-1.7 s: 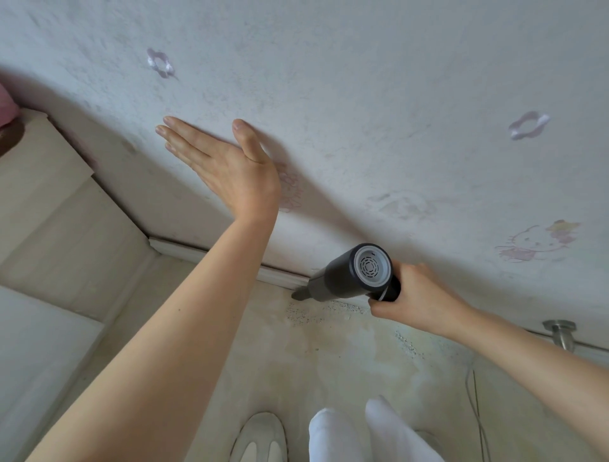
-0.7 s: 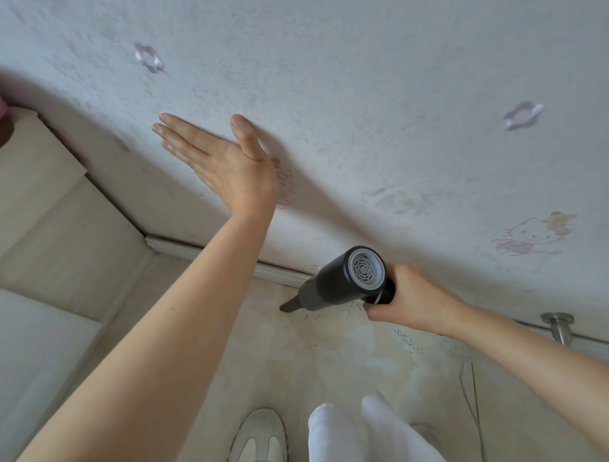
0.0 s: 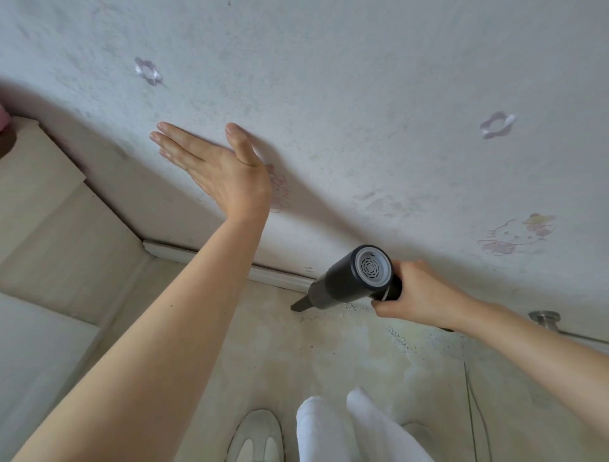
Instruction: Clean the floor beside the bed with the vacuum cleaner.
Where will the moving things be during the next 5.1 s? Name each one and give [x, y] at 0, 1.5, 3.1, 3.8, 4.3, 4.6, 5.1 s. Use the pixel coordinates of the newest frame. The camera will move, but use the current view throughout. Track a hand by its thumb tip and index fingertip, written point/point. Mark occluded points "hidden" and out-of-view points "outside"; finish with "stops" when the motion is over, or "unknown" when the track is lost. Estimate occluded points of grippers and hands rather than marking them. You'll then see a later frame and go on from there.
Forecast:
black handheld vacuum cleaner: [353, 278] [375, 286] [387, 283] [396, 291] [389, 287] [379, 288] [404, 287]
left hand: [226, 123]/[166, 129] [187, 103]/[174, 133] [267, 114]/[213, 133] [322, 200]/[397, 189] [322, 199]/[400, 193] stops
right hand: [379, 307]/[387, 294] [406, 311]/[408, 296] [409, 310]/[409, 294] [422, 319]/[415, 296] [418, 312]/[407, 289] [403, 312]/[393, 287] [430, 312]/[426, 294]

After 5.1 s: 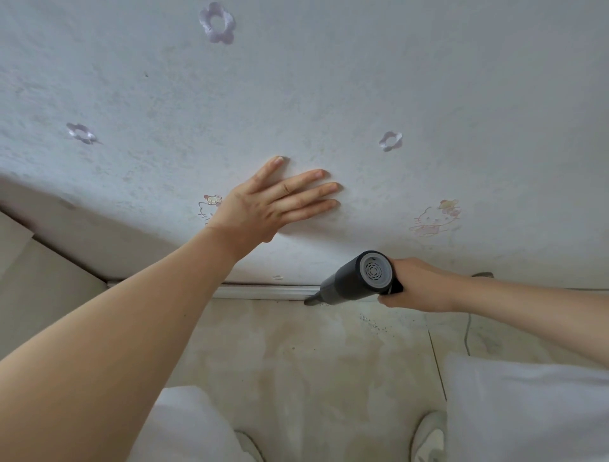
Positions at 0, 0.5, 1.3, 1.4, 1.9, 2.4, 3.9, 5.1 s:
black handheld vacuum cleaner: [357, 279] [357, 283] [346, 305] [346, 311] [352, 317] [375, 285] [387, 278] [447, 293]
left hand: [274, 212]/[333, 199] [279, 203]/[334, 205] [296, 200]/[362, 206] [309, 200]/[374, 207] [313, 200]/[377, 207] [329, 198]/[396, 200] [340, 198]/[415, 202] [364, 197]/[424, 198]
right hand: [381, 297]/[375, 281] [383, 303]/[380, 288] [378, 322]/[378, 311] [379, 325]/[379, 315] [384, 331]/[381, 320] [401, 304]/[400, 290] [414, 294]/[406, 273] [480, 309]/[475, 297]

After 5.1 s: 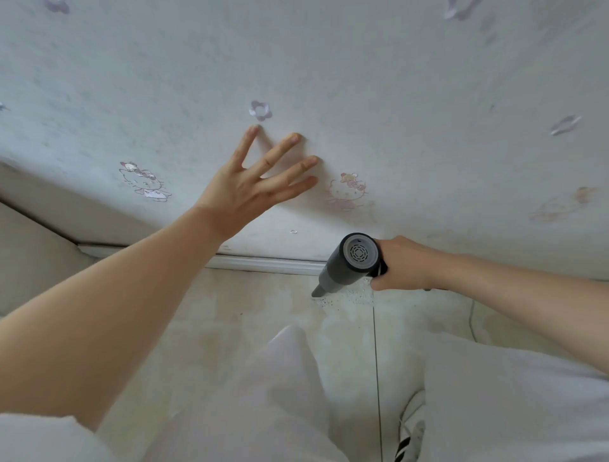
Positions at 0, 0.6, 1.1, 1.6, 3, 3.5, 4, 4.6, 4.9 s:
black handheld vacuum cleaner: [348, 263] [357, 267] [370, 272] [365, 274] [360, 262] [356, 265] [381, 262] [382, 261] [391, 260]
left hand: [255, 166]/[318, 170] [303, 178]/[362, 185] [301, 180]/[365, 183] [302, 182]/[365, 184] [305, 179]/[366, 181] [338, 182]/[385, 173] [337, 185]/[386, 173] [336, 185]/[386, 174] [341, 182]/[386, 174]
right hand: [377, 280]/[371, 268] [385, 283]/[383, 269] [400, 292]/[402, 280] [396, 291]/[397, 280] [389, 281]/[378, 263] [379, 282]/[372, 262] [403, 282]/[393, 262] [406, 277]/[398, 263] [416, 280]/[416, 267]

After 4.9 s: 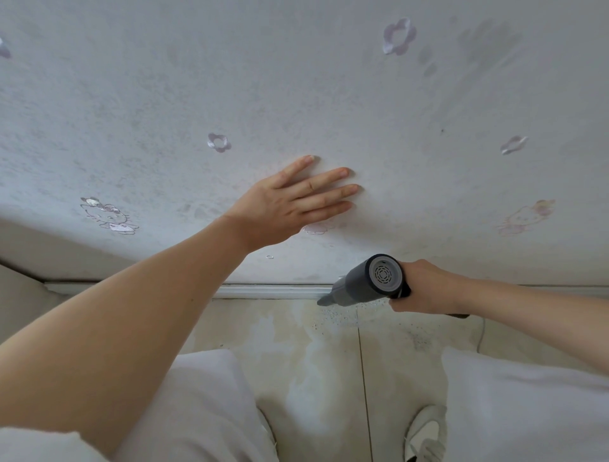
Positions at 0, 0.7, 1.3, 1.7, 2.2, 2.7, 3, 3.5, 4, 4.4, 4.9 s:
black handheld vacuum cleaner: [366, 282] [369, 288] [370, 294] [388, 308] [400, 302] [401, 286] [401, 288] [406, 287] [393, 290] stops
left hand: [309, 207]/[352, 198] [307, 207]/[353, 196] [311, 208]/[352, 198] [312, 209]/[354, 199] [327, 206]/[371, 194] [329, 212]/[380, 192] stops
right hand: [393, 301]/[390, 288] [396, 305]/[397, 294] [399, 309]/[400, 298] [420, 324]/[411, 304] [433, 319]/[437, 309] [427, 304]/[424, 295] [429, 305]/[425, 297] [432, 305]/[432, 295] [417, 310]/[405, 291] [418, 304]/[413, 291] [426, 304]/[418, 292]

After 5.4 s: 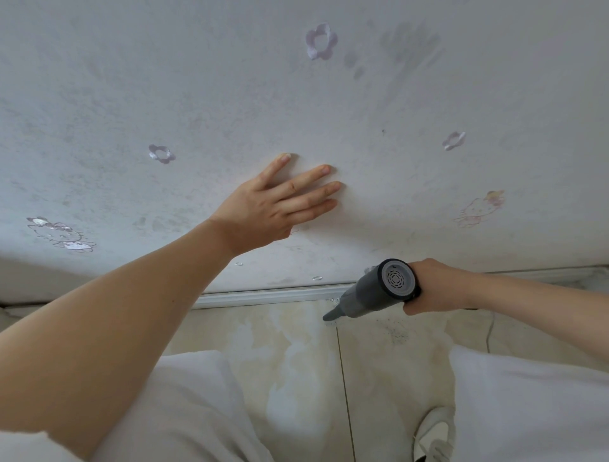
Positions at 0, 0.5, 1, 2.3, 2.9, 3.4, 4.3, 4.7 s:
black handheld vacuum cleaner: [377, 289] [382, 288] [379, 294] [376, 277] [390, 286] [390, 286] [407, 300] [408, 300]
left hand: [291, 211]/[335, 192] [290, 212]/[335, 192] [289, 211]/[336, 191] [341, 205]/[393, 196] stops
right hand: [407, 304]/[406, 292] [410, 305]/[411, 293] [409, 310]/[409, 297] [399, 292]/[392, 272] [418, 305]/[408, 285] [416, 301]/[403, 282] [434, 318]/[438, 309] [433, 317]/[434, 308]

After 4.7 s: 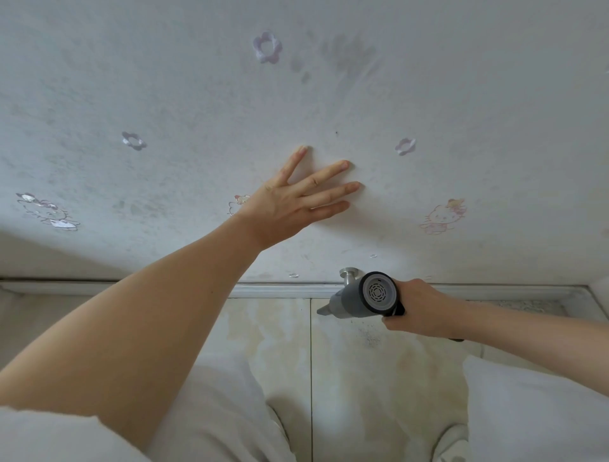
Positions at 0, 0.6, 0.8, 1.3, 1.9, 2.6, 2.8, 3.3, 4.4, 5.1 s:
black handheld vacuum cleaner: [364, 297] [356, 294] [346, 295] [367, 303] [408, 309] [410, 298] [417, 296] [429, 295] [421, 295] [432, 299]
left hand: [304, 198]/[352, 196] [307, 200]/[353, 198] [308, 200]/[351, 197] [321, 198]/[358, 193] [364, 199]/[406, 187] stops
right hand: [387, 316]/[385, 305] [380, 312]/[369, 300] [370, 312]/[358, 295] [394, 321]/[388, 309] [434, 333]/[433, 319] [421, 322]/[420, 303] [430, 320]/[432, 305] [442, 320]/[447, 309] [448, 317]/[457, 308] [462, 323]/[471, 312]

